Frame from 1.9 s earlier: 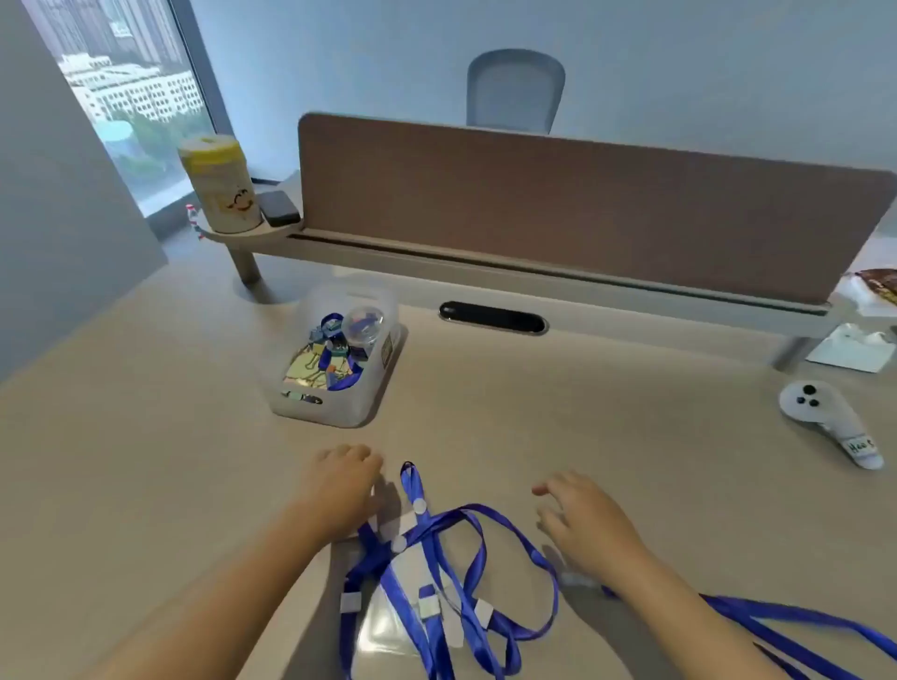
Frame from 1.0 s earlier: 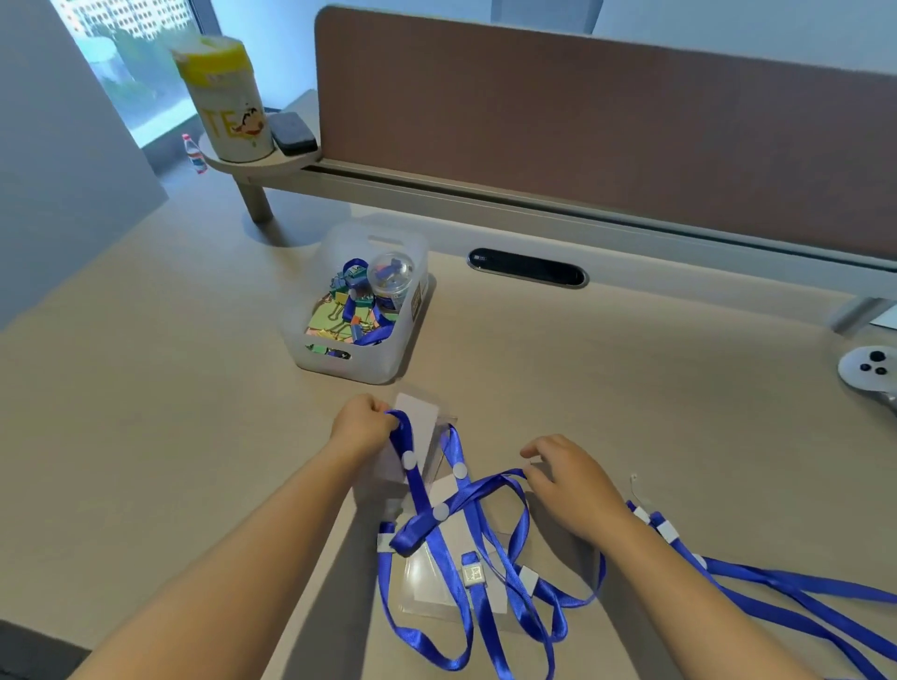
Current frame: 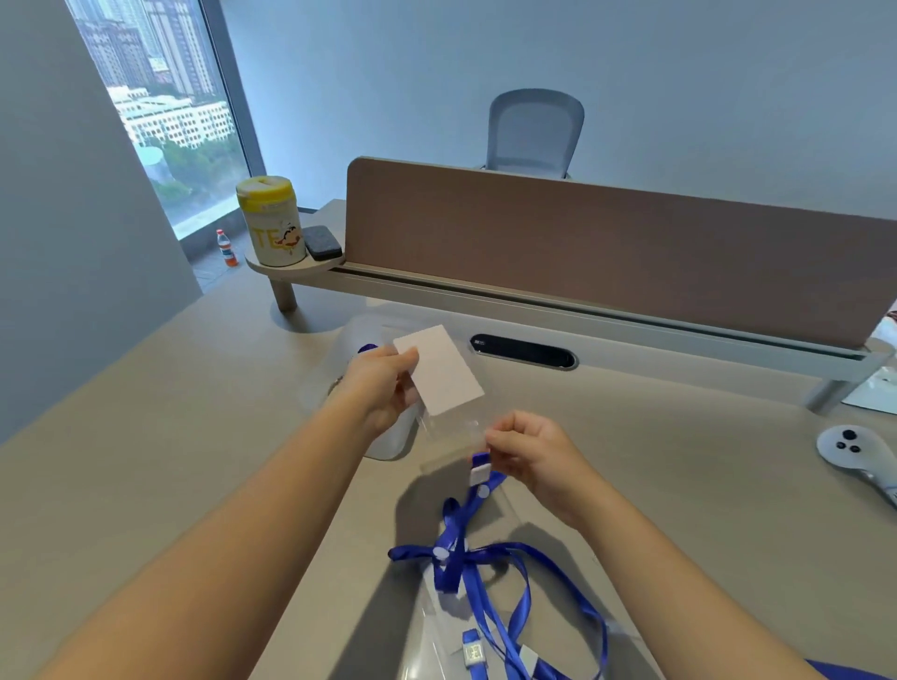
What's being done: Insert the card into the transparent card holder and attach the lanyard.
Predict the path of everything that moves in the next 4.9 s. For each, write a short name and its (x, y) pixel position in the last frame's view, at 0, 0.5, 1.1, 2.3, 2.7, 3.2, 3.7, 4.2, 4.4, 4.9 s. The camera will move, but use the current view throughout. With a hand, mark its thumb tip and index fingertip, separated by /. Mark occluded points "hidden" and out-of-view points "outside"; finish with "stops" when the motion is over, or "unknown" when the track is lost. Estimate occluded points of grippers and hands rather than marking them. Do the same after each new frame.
transparent card holder with white card: (442, 381) (445, 419) hidden (507, 394) (492, 354) (492, 357) (445, 394) (443, 470) (440, 496) (404, 523)
blue lanyard with white clip: (455, 526) (552, 529) (546, 531) (560, 479) (565, 470) (588, 491) (545, 465) (530, 569) (499, 547) (498, 545)
left hand: (417, 352)/(421, 350) (403, 399)/(370, 394) (470, 450)/(471, 432) (498, 383)/(509, 366) (460, 385)/(470, 364) (466, 378)/(472, 364) (427, 391)/(434, 381) (434, 462)/(440, 447) (430, 488)/(436, 471) (384, 510)/(397, 491)
right hand: (480, 433)/(480, 439) (484, 422)/(477, 431) (485, 416)/(472, 432) (525, 358)/(527, 370) (532, 336)/(528, 341) (523, 357)/(525, 375) (535, 325)/(521, 302) (510, 534)/(500, 530) (518, 547)/(507, 543) (526, 527)/(522, 505)

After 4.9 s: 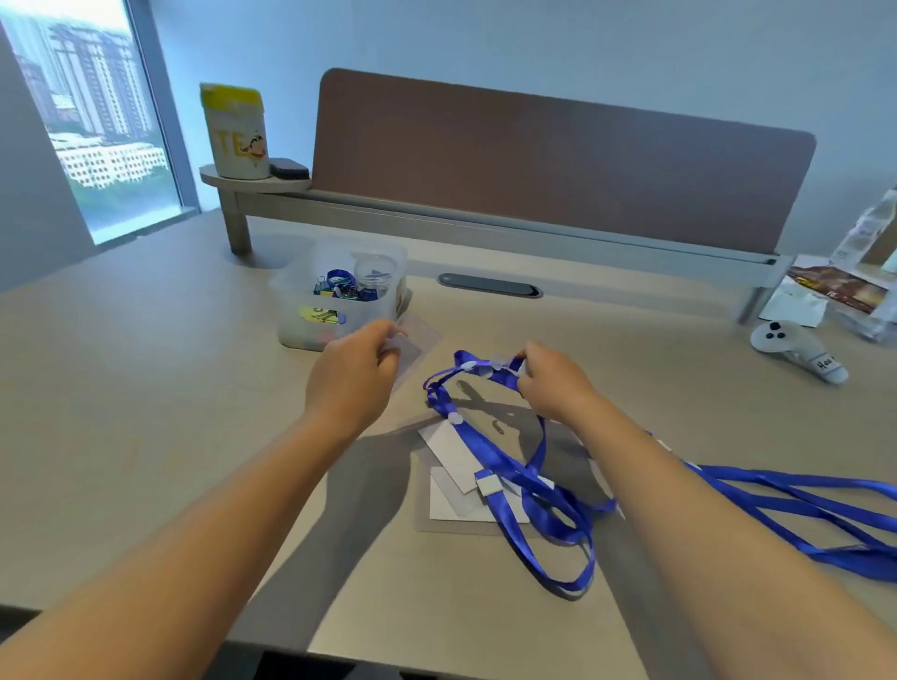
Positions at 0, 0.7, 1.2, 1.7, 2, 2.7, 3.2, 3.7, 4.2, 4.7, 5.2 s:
transparent card holder with white card: (411, 345) (380, 337) (305, 294) (274, 307) (305, 294) (552, 372) (558, 372) (590, 372) (599, 377) (589, 374) (597, 323)
blue lanyard with white clip: (505, 376) (511, 342) (400, 246) (346, 284) stops
blue lanyard with white clip: (792, 484) (792, 484) (792, 484) (792, 484) (792, 484) (792, 484) (869, 519) (860, 512) (700, 489) (671, 497) (643, 502)
left hand: (388, 335)/(398, 327) (369, 310)/(373, 301) (291, 256)/(291, 251) (259, 262)/(262, 257) (291, 259)/(296, 260) (540, 359)/(549, 346) (552, 358)/(567, 335) (578, 327)/(571, 326) (583, 330)/(584, 316) (587, 331)/(576, 314) (569, 325)/(589, 294)
right hand: (526, 373)/(517, 364) (495, 295)/(484, 289) (396, 192)/(391, 181) (354, 264)/(345, 255) (392, 269)/(379, 260) (650, 425)/(640, 420) (660, 437)/(668, 457) (688, 331)/(673, 338) (626, 330)/(621, 351) (615, 327)/(619, 345) (612, 313)/(600, 337)

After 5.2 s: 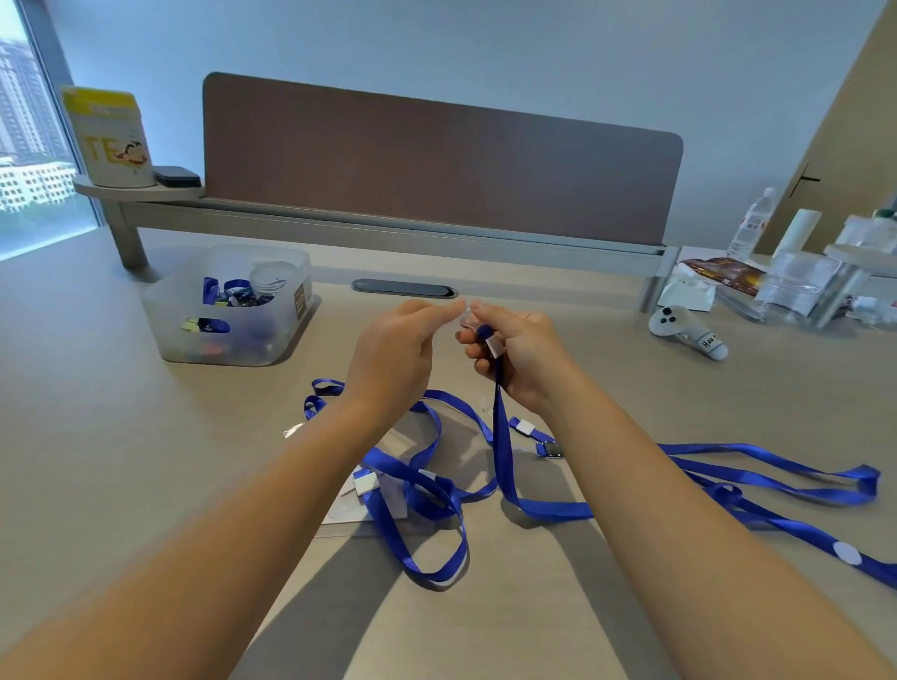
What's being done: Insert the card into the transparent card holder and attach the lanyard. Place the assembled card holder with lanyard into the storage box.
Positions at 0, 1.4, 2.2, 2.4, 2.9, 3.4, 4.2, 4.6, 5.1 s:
transparent card holder with white card: (458, 311) (432, 322) (354, 288) (357, 259) (307, 279) (350, 284) (366, 318) (360, 323) (360, 323)
blue lanyard with white clip: (509, 484) (508, 466) (482, 455) (478, 443) (566, 321) (544, 279) (527, 340) stops
left hand: (430, 314)/(450, 284) (426, 308)/(419, 311) (376, 300)/(380, 308) (385, 270)/(384, 274) (335, 287)/(342, 294) (366, 288)/(370, 297) (373, 323)/(366, 327) (353, 343)/(350, 337) (331, 451)/(303, 411)
right hand: (469, 300)/(457, 324) (429, 317)/(422, 327) (442, 332)/(441, 329) (434, 318)/(408, 355) (533, 278)/(516, 277) (561, 268)/(554, 266) (547, 327)/(546, 330) (493, 331)/(483, 336) (403, 397)/(403, 400)

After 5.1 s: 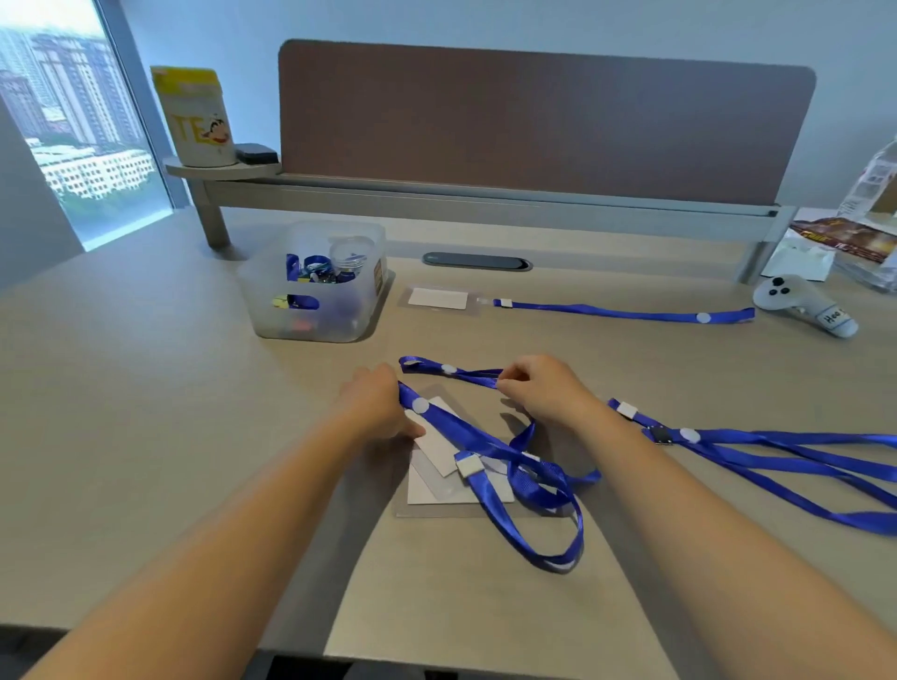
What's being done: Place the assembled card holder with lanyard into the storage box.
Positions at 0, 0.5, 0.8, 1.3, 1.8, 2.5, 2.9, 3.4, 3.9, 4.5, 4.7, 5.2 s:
transparent card holder with white card: (439, 437) (435, 438) (436, 448) (395, 370) (407, 283) (360, 330) (412, 357) (420, 383) (417, 397) (439, 386) (427, 387) (418, 385)
blue lanyard with metal clip: (502, 474) (502, 474) (502, 474) (493, 457) (454, 438) (468, 432) (459, 446) (465, 444) (478, 446) (501, 443) (494, 446) (449, 417)
left hand: (424, 429)/(393, 388) (429, 432)/(384, 386) (430, 440)/(381, 397) (384, 322)/(378, 296) (372, 226)/(362, 195) (321, 313)/(318, 308) (364, 297)/(357, 308) (416, 297)/(415, 277) (394, 369)/(390, 350) (427, 292)/(430, 291) (422, 292)/(429, 295) (414, 283)/(431, 290)
right hand: (498, 376)/(495, 378) (539, 381)/(533, 379) (545, 392)/(544, 397) (514, 371)/(510, 365) (429, 361)/(441, 345) (448, 342)/(439, 338) (444, 328)/(430, 344) (429, 319)/(419, 327) (427, 316)/(416, 331) (434, 303)/(426, 323) (432, 302)/(431, 323) (422, 278)/(417, 297)

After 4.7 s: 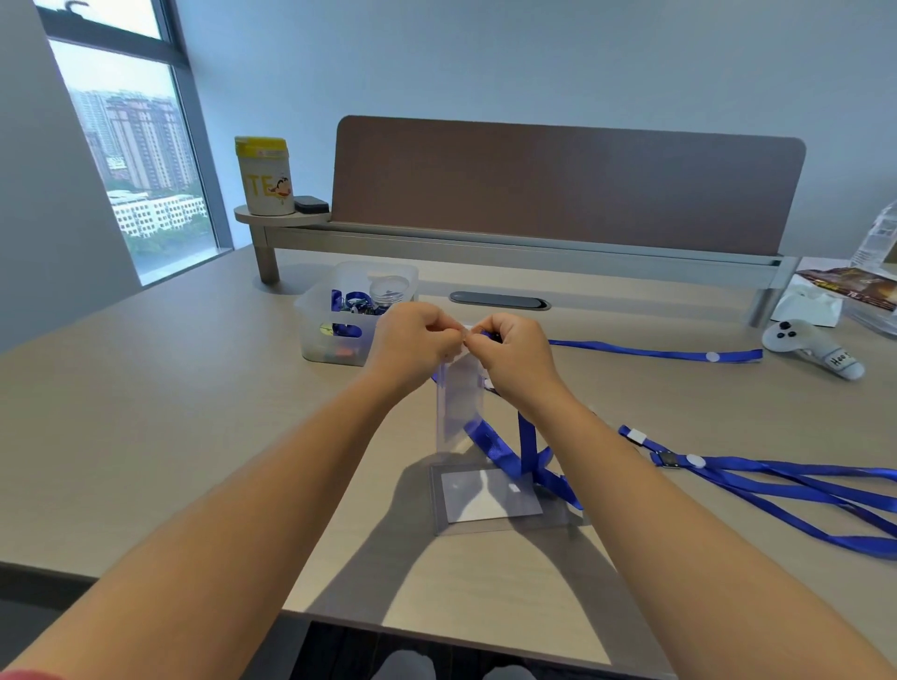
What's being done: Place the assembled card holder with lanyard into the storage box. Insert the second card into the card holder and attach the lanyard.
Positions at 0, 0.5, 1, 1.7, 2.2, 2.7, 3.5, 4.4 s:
transparent card holder with white card: (460, 400) (454, 395) (441, 358) (404, 350) (394, 349) (375, 353) (309, 306) (329, 288)
blue lanyard with metal clip: (516, 446) (481, 418) (497, 416) (491, 438) (474, 448) (456, 444) (385, 296) (376, 299)
left hand: (456, 322)/(461, 325) (451, 314)/(465, 319) (435, 317)/(443, 304) (383, 346)/(381, 360) (381, 342)/(380, 350) (357, 348)/(359, 352) (300, 293)/(306, 291) (315, 281)/(323, 281)
right hand: (465, 330)/(464, 347) (458, 310)/(455, 324) (465, 318)/(465, 328) (466, 388)/(457, 375) (453, 422)/(454, 420) (439, 434)/(456, 428) (413, 266)/(411, 264) (407, 291)/(400, 288)

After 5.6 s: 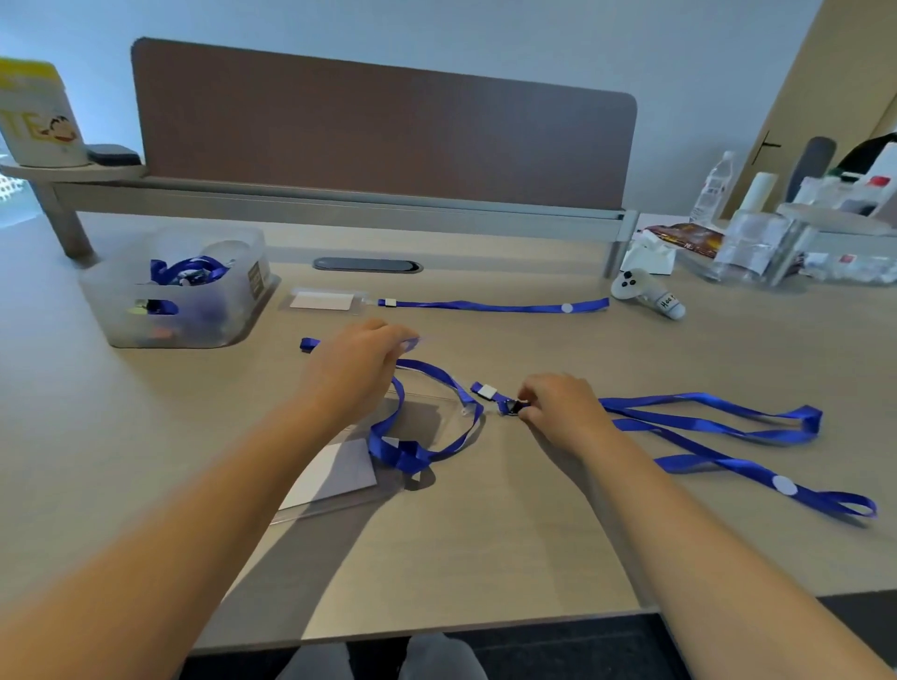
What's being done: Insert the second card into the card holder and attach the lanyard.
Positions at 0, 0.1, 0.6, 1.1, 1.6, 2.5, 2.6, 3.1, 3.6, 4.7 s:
transparent card holder with white card: (409, 344) (409, 344) (406, 322) (420, 322) (433, 331) (421, 298) (426, 295) (392, 315) (380, 318) (373, 315)
blue lanyard with black buckle: (673, 415) (672, 416) (665, 413) (570, 416) (477, 408) (479, 418) (477, 417) (462, 418) (449, 422) (430, 422)
left hand: (400, 334)/(416, 314) (399, 334)/(415, 315) (392, 313)/(405, 292) (409, 281)/(419, 262) (430, 292)/(431, 269) (405, 291)/(421, 248) (396, 295)/(422, 253) (397, 315)/(418, 256) (394, 284)/(395, 288) (375, 289)/(376, 293)
right hand: (517, 400)/(519, 394) (505, 407)/(507, 392) (536, 347)/(531, 332) (509, 287)/(505, 306) (466, 288)/(457, 305) (442, 282)/(429, 301) (435, 280)/(423, 305) (414, 289)/(401, 302) (387, 296)/(377, 309) (374, 298)/(356, 311)

